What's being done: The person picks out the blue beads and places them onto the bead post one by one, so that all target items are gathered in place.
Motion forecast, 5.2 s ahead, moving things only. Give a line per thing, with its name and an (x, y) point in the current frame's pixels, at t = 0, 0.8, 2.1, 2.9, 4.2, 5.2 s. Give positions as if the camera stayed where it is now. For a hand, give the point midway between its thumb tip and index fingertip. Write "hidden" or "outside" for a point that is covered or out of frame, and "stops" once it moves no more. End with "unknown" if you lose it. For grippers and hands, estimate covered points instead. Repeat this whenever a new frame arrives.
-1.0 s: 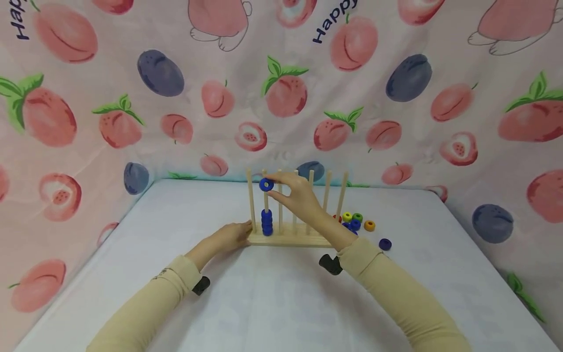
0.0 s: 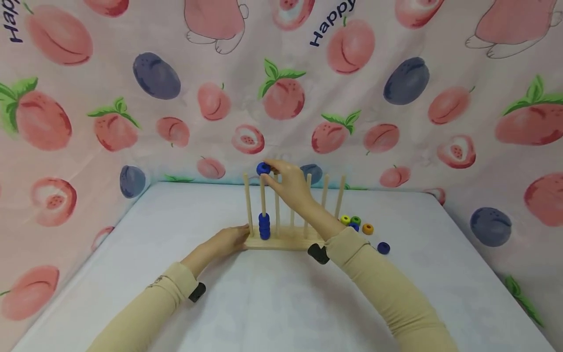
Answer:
blue wooden bead: (263, 169) (262, 172) (265, 211) stops
right hand: (264, 168) (261, 173) (288, 191) (329, 222) (350, 232) (355, 237)

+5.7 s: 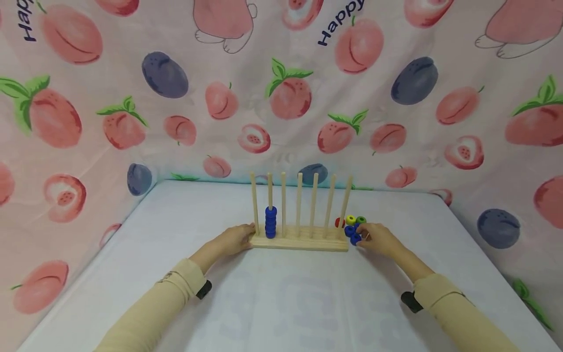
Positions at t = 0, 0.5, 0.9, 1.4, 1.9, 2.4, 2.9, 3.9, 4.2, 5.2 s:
blue wooden bead: (355, 239) (356, 240) (357, 241) (356, 239) (349, 244) (329, 251) (312, 242) (286, 217) (283, 208) (271, 184)
right hand: (358, 238) (356, 242) (356, 243) (355, 241) (346, 245) (327, 251) (312, 241) (286, 218) (284, 208) (271, 186)

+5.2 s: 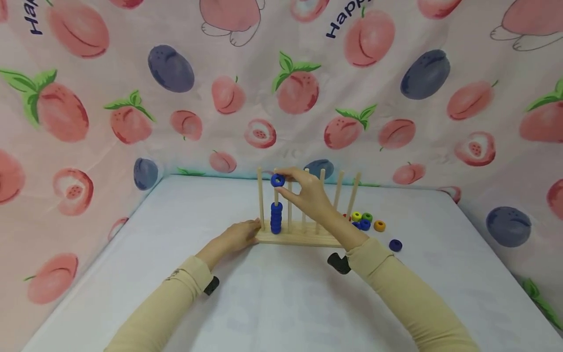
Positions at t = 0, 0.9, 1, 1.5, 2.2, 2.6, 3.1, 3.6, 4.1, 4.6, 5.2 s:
blue wooden bead: (278, 180) (278, 166) (278, 165) (275, 165) (276, 201) stops
right hand: (278, 182) (278, 165) (277, 164) (276, 164) (277, 166) (280, 167) (291, 172) (312, 185) (335, 209) (358, 218) (364, 221)

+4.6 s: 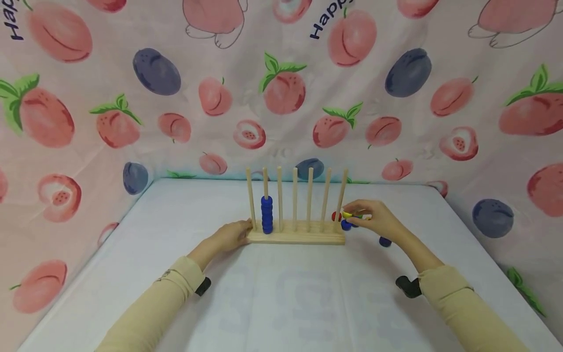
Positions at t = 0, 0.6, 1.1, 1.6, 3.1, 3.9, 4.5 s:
blue wooden bead: (355, 224) (355, 224) (355, 224) (354, 221) (355, 222) (349, 226) (343, 229)
right hand: (346, 215) (353, 218) (354, 218) (356, 221) (356, 221) (351, 226) (343, 230)

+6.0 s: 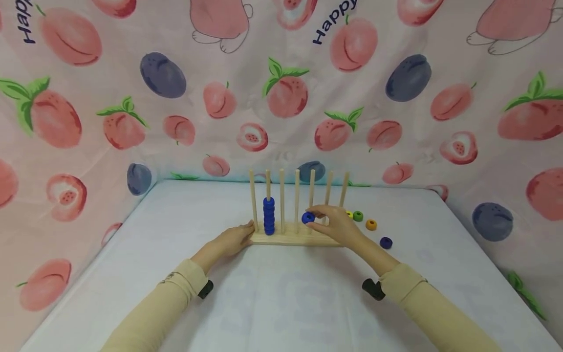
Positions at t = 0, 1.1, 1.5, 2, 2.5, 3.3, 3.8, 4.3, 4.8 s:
blue wooden bead: (308, 218) (281, 193) (270, 174) (268, 167) (267, 166) (268, 196) stops
right hand: (308, 218) (281, 194) (272, 175) (266, 166) (267, 165) (268, 166) (270, 176) (290, 187) (303, 197)

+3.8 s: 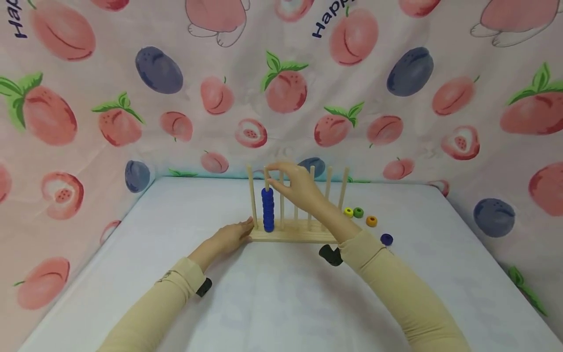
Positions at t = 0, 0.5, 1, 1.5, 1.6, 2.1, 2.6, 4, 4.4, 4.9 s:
right hand: (269, 174) (289, 185) (303, 195) (320, 209) (322, 213) (339, 223) (350, 221) stops

